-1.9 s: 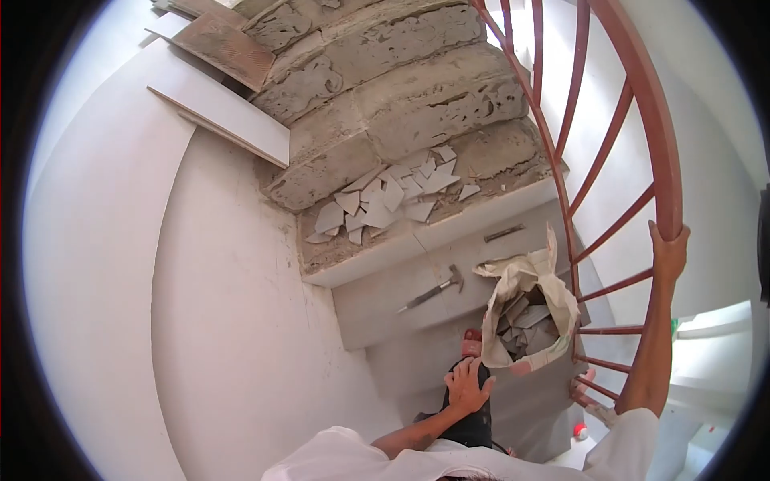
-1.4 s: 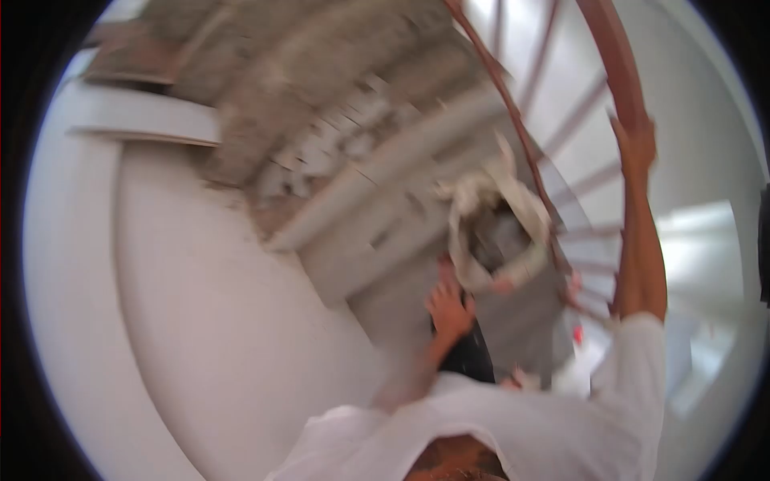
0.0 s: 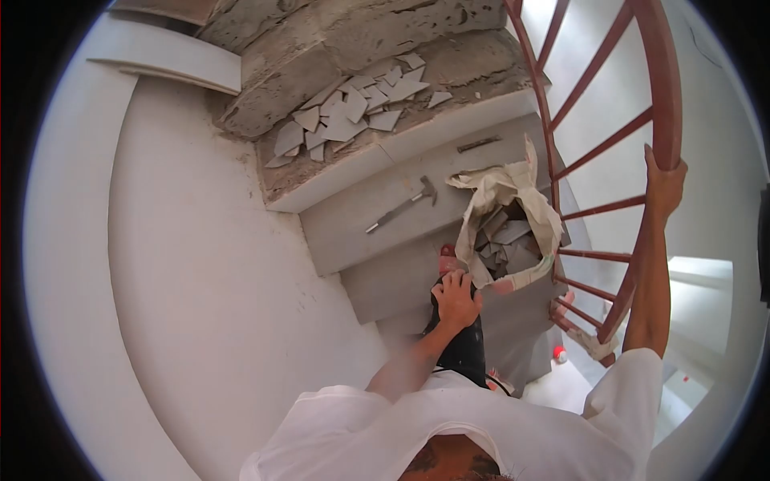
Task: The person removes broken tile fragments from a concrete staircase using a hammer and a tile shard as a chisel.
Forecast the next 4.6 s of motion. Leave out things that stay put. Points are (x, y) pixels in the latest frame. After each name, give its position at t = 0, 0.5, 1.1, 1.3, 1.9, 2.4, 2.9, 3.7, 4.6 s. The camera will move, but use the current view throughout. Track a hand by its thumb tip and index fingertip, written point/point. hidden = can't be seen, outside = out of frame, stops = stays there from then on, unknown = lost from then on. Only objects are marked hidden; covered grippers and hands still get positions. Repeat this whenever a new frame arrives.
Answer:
steel chisel: (478, 143) (478, 143) (478, 143) (478, 143) (478, 143) (478, 143) (478, 143) (478, 143) (435, 155)
left hand: (478, 294)/(470, 276) (477, 290)/(469, 271) (472, 293)/(463, 275) (471, 294)/(461, 275) (467, 297)/(457, 276) (465, 294)/(455, 273) (444, 280)/(433, 266) (438, 254)/(431, 238) (404, 222)/(399, 220)
right hand: (646, 147)/(676, 159) (649, 147)/(677, 158) (649, 147)/(678, 159) (650, 147)/(677, 159) (647, 147)/(677, 160) (646, 147)/(677, 160) (641, 146)/(674, 161) (552, 160)/(561, 148) (437, 159)/(434, 154)

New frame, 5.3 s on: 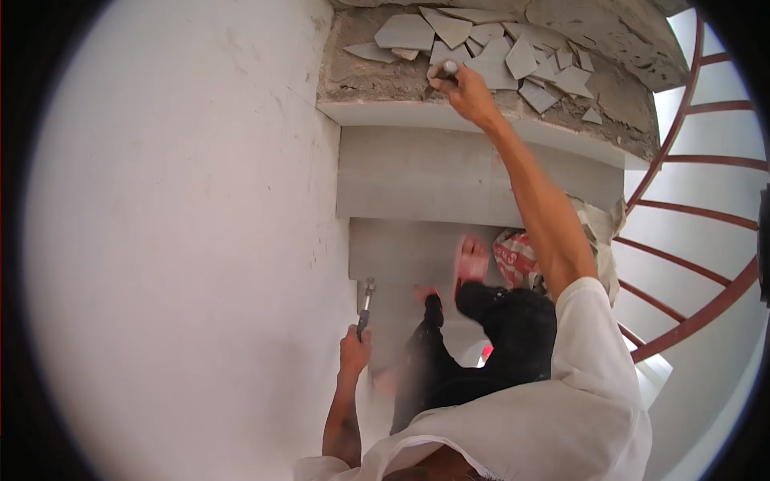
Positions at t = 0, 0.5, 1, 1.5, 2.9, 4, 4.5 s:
claw hammer with black grip: (365, 313) (369, 258) (378, 181) (418, 91) hidden outside (431, 70)
left hand: (369, 328)/(362, 332) (373, 280)/(367, 289) (388, 209)/(378, 219) (419, 116)/(395, 123) outside/(472, 7) (466, 13)/(445, 59) (456, 115)/(426, 129)

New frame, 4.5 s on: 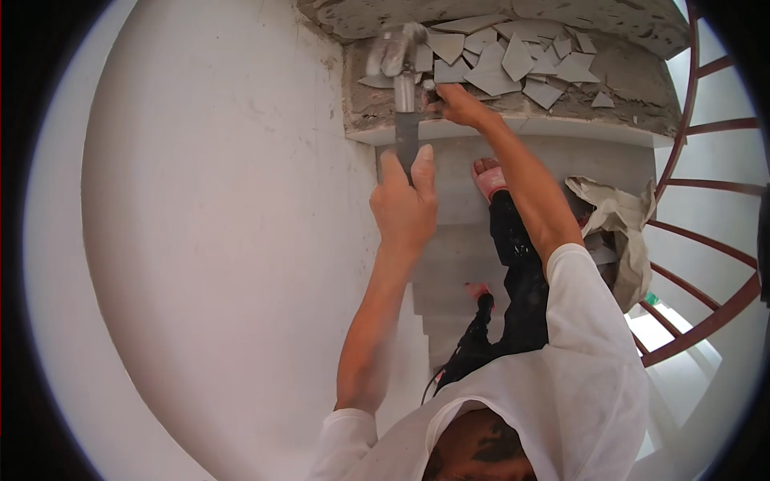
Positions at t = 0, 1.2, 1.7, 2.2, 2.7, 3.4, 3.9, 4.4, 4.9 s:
claw hammer with black grip: (407, 114) (394, 179) (394, 288) (360, 255) (344, 174) (334, 178) (295, 198) (326, 200) (341, 168)
steel chisel: (431, 91) (456, 105) (383, 102) (358, 115) (355, 125) (355, 125) (356, 123) (355, 124) (371, 130)
left hand: (429, 151)/(413, 163) (408, 208)/(404, 221) (404, 309)/(404, 322) (369, 276)/(374, 289) (354, 199)/(350, 209) (350, 201)/(348, 213) (320, 205)/(336, 216) (343, 200)/(342, 210) (356, 192)/(349, 206)
right hand: (429, 108)/(431, 98) (450, 113)/(449, 105) (376, 115)/(377, 109) (357, 125)/(358, 118) (354, 133)/(354, 124) (359, 132)/(358, 124) (356, 131)/(357, 125) (357, 132)/(354, 126) (373, 139)/(372, 132)

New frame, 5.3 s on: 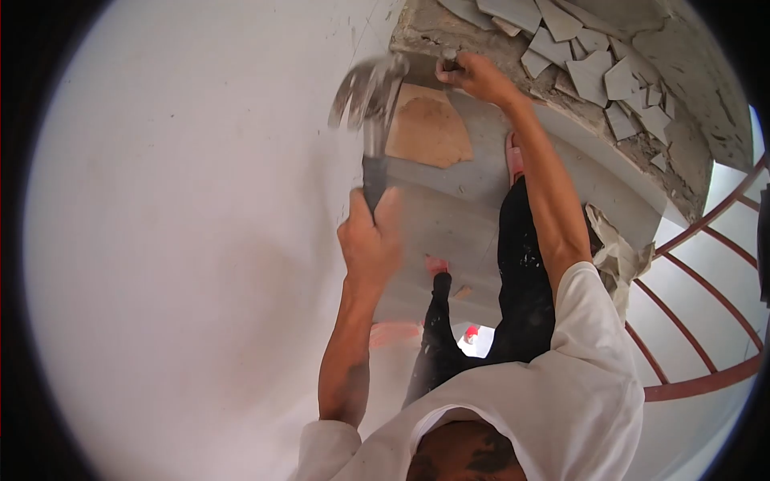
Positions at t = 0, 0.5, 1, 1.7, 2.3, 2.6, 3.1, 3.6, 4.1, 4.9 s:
claw hammer with black grip: (375, 159) (389, 241) (437, 229) (523, 206) (706, 185) (636, 172) (628, 161) (655, 153) (661, 155) (631, 155)
steel chisel: (450, 63) (577, 70) (602, 91) (619, 121) (611, 119) (612, 124) (612, 117) (608, 114) stops
left hand: (384, 192)/(379, 202) (396, 269)/(389, 280) (442, 261)/(428, 268) (519, 244)/(494, 243) (689, 251)/(659, 225) (620, 212)/(594, 200) (612, 197)/(592, 188) (642, 199)/(618, 193) (646, 209)/(623, 195) (615, 193)/(588, 184)
right hand: (443, 73)/(449, 68) (557, 75)/(561, 73) (584, 97)/(585, 91) (609, 121)/(611, 119) (602, 124)/(605, 118) (603, 131)/(604, 122) (604, 127)/(606, 119) (601, 123)/(602, 115) stops

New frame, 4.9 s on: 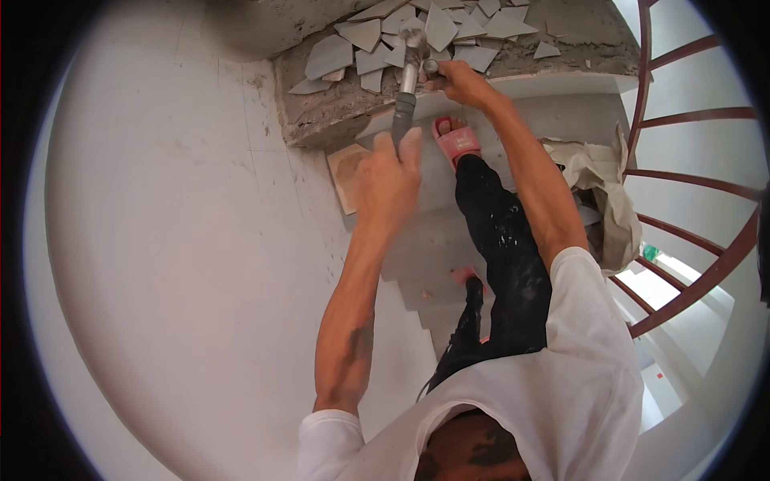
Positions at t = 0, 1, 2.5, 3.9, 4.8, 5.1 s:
claw hammer with black grip: (405, 99) (393, 93) (413, 91) (397, 100) (403, 121) (368, 218)
steel chisel: (432, 71) (432, 67) (434, 67) (432, 66) (450, 95) (451, 78)
left hand: (414, 138)/(394, 152) (407, 135)/(394, 153) (421, 124)/(404, 144) (413, 128)/(395, 144) (409, 156)/(400, 169) (379, 240)/(378, 254)
right hand: (428, 85)/(426, 77) (427, 84)/(427, 75) (427, 80)/(428, 70) (426, 84)/(428, 76) (446, 101)/(444, 90) (446, 94)/(449, 80)

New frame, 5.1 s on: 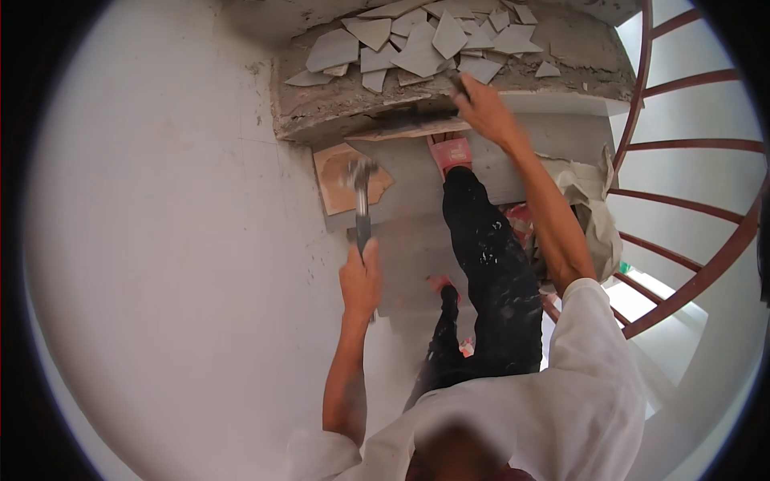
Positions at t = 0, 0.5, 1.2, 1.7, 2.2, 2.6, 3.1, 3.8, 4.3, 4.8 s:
claw hammer with black grip: (362, 219) (391, 363) (396, 351) (390, 349) (374, 212) (426, 22) (380, 2) (367, 20) (401, 64) (430, 89)
steel chisel: (460, 87) (430, 130) (381, 108) (443, 31) (502, 14) (581, 96) (601, 76) (576, 65) (598, 76) (597, 94)
long pointed tile piece with mortar on its back: (415, 129) (393, 132) (347, 129) (393, 12) (402, 16) (415, 9) hidden hidden hidden hidden
left hand: (374, 243)/(370, 257) (399, 367)/(396, 375) (398, 353)/(402, 367) (396, 354)/(397, 366) (386, 253)/(370, 244) (434, 48)/(418, 62) (397, 23)/(386, 44) (385, 40)/(376, 58) (417, 88)/(402, 90) (439, 116)/(420, 97)
right hand: (452, 101)/(457, 88) (423, 133)/(419, 128) (386, 112)/(393, 97) (441, 40)/(426, 30) (481, 13)/(486, 12) (584, 57)/(554, 67) (603, 40)/(573, 46) (581, 27)/(548, 36) (600, 42)/(569, 47) (609, 57)/(576, 61)

